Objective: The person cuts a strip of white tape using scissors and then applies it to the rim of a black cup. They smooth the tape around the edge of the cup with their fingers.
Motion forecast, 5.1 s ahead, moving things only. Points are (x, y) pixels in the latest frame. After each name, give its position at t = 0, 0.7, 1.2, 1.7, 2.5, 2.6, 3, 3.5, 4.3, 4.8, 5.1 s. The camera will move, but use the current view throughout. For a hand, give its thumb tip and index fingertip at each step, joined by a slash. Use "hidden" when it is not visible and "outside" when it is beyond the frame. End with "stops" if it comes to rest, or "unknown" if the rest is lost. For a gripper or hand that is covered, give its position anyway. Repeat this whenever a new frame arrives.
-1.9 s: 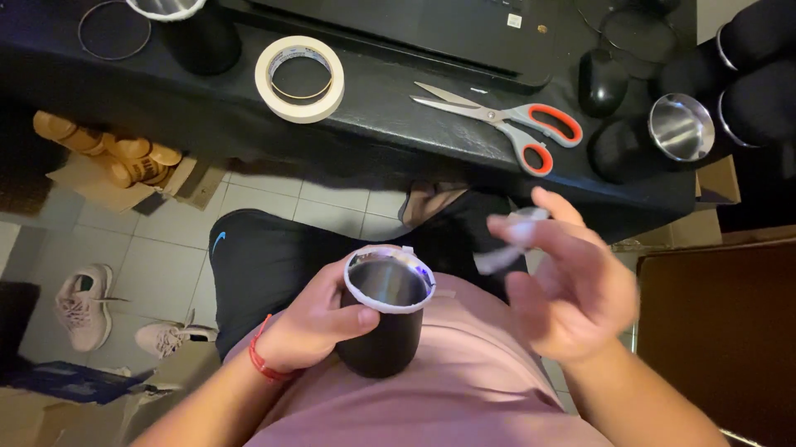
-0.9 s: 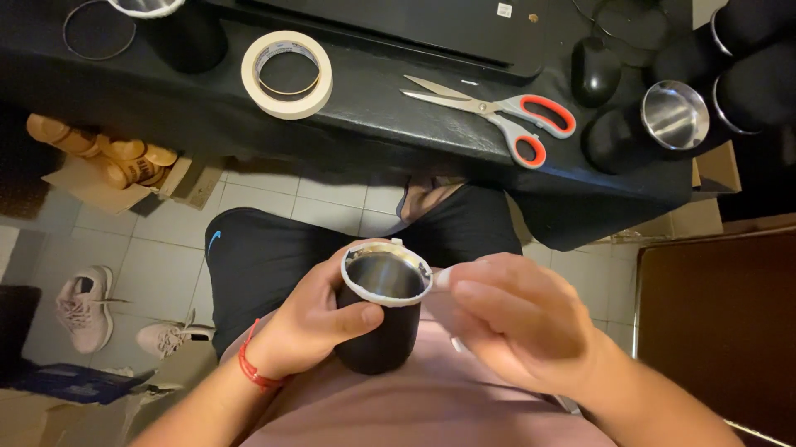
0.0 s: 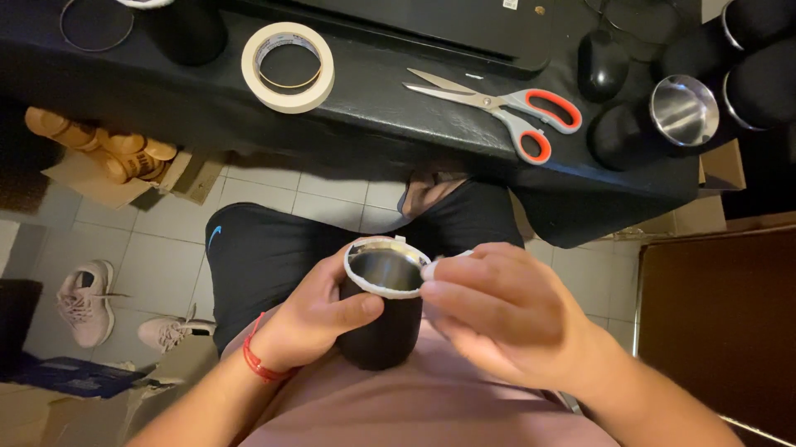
black cup with steel rim: (382, 305) (374, 295) (374, 294) (376, 294) (379, 293) (375, 294) (374, 300) (363, 305) (370, 329) (374, 299) (374, 301)
strip of white tape: (438, 266) (405, 249) (404, 244) (408, 242) (448, 241) (450, 238) (478, 215) (469, 237) (423, 201) (434, 218) (413, 215)
strip of white tape: (399, 238) hidden hidden hidden hidden hidden hidden (392, 229) (418, 235) (432, 304) (405, 302)
left hand: (381, 301)/(405, 250) (367, 270)/(402, 246) (369, 269)/(405, 246) (370, 271)/(404, 246) (370, 271)/(399, 247) (357, 278)/(397, 249) (341, 290)/(398, 232) (333, 308)/(388, 220) (341, 369)/(387, 220) (352, 311)/(369, 199) (375, 333)/(374, 197)
right hand: (436, 308)/(430, 293) (421, 310)/(399, 287) (418, 312)/(396, 284) (419, 313)/(401, 284) (452, 291)/(441, 254) (456, 283)/(455, 240) (478, 256)/(477, 244) (514, 253)/(538, 182) (427, 247)/(432, 261) (443, 317)/(464, 330) (417, 313)/(434, 328)

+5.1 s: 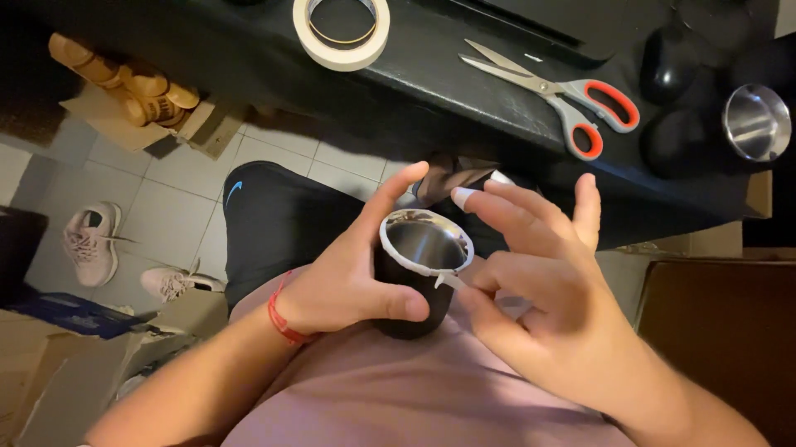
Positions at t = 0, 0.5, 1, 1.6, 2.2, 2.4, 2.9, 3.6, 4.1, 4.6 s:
black cup with steel rim: (418, 274) (423, 277) (423, 278) (421, 281) (428, 298) (431, 309) (433, 313) (431, 311) (431, 334) (439, 339)
strip of white tape: (470, 191) (468, 190) (474, 188) (503, 210) (477, 203) (471, 203) (482, 220) (472, 213) (448, 218) (453, 217)
strip of white tape: (449, 281) (450, 282) (458, 276) (467, 270) (450, 292) (451, 312) (465, 336) (460, 329) (454, 368) (468, 387)
left hand: (423, 307)/(426, 167) (448, 298)/(438, 178) (446, 281)/(446, 196) (414, 269)/(445, 203) (404, 281)/(459, 222) (397, 293)/(466, 246) (400, 274)/(477, 207) (401, 299)/(477, 232) (398, 317)/(500, 250) (405, 331)/(503, 225)
right hand: (461, 293)/(476, 311) (458, 282)/(487, 303) (452, 277)/(500, 299) (494, 268)/(501, 285) (476, 276)/(485, 288) (470, 295)/(493, 286) (485, 284)/(493, 277) (478, 265)/(486, 275) (475, 285)/(456, 238) (478, 288)/(472, 271)

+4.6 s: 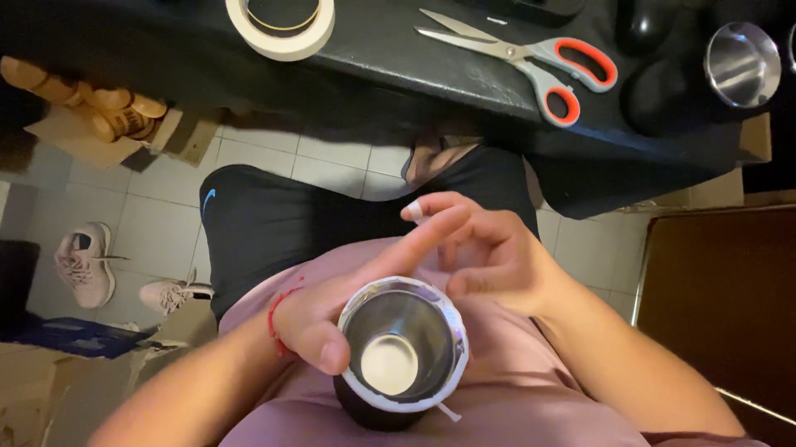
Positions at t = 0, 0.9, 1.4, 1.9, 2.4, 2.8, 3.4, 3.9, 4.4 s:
black cup with steel rim: (397, 354) (383, 325) (375, 325) (367, 323) (358, 320) (367, 313) (378, 313) (369, 315) (367, 308)
strip of white tape: (415, 212) (392, 223) (392, 220) (393, 217) (378, 212) (377, 221) (415, 258) (410, 283) (416, 252)
strip of white tape: (429, 404) (386, 321) (406, 306) (389, 297) (380, 306) (380, 303) hidden hidden hidden
left hand: (343, 359)/(466, 216) (300, 272)/(331, 233) (380, 309)/(387, 304) (356, 280)/(376, 275) (361, 318)/(339, 306) (363, 298)/(388, 263) (400, 291)/(406, 255) (412, 265)/(421, 260) (409, 262)/(411, 272)
right hand: (448, 286)/(444, 266) (450, 305)/(426, 306) (437, 300)/(414, 303) (419, 298)/(406, 298) (414, 302)/(404, 307) (409, 323)/(400, 311) (452, 281)/(429, 247) (454, 338)/(416, 280) (457, 329)/(437, 284)

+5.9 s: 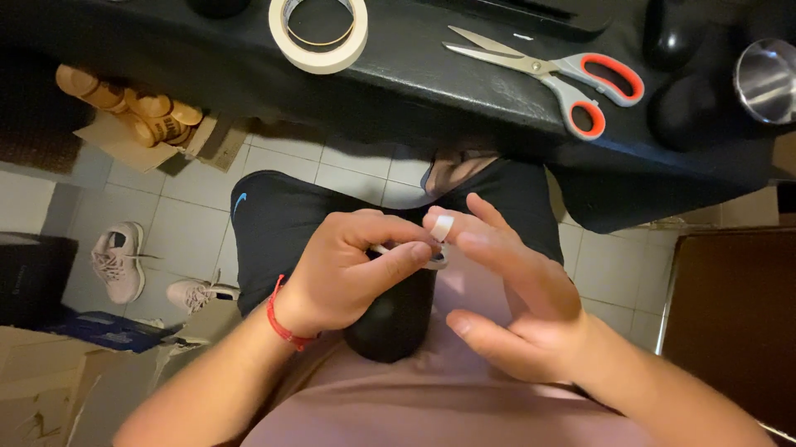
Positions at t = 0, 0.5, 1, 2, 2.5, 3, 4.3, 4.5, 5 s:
black cup with steel rim: (393, 304) (392, 302) (392, 298) (396, 302) (394, 297) (393, 294) (387, 284) stops
strip of white tape: (442, 231) (437, 223) (435, 221) (423, 226) (412, 228) (412, 224) (409, 212) stops
left hand: (426, 247)/(436, 250) (419, 251)/(430, 213) (426, 248)/(436, 212) (432, 250)/(443, 241) (428, 239)/(438, 248) (423, 235)/(424, 250) (411, 222)/(422, 226) stops
right hand: (456, 310)/(463, 238) (453, 300)/(454, 219) (447, 317)/(436, 235) (450, 325)/(434, 233) (441, 325)/(419, 234) (434, 322)/(414, 242) (423, 313)/(405, 238) stops

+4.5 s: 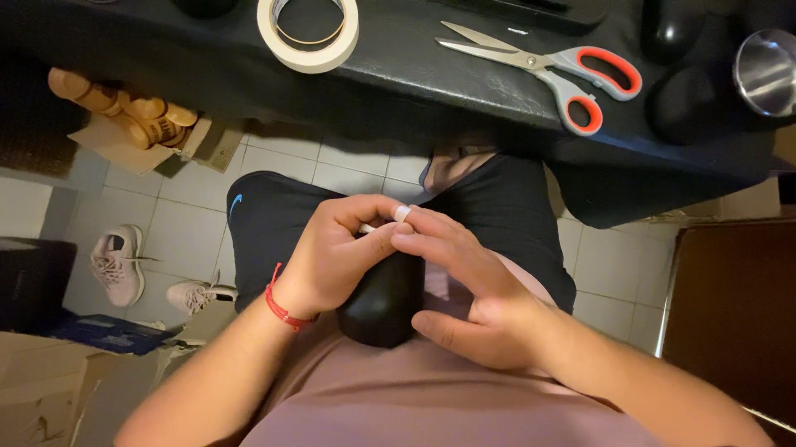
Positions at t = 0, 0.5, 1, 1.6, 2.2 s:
left hand: (406, 223)/(417, 229) (405, 224)/(416, 232) (402, 220)/(412, 232) (398, 215)/(407, 231) (384, 216)/(408, 222)
right hand: (419, 319)/(399, 241) (417, 317)/(398, 241) (414, 311)/(394, 240) (412, 310)/(392, 240) (429, 308)/(433, 207)

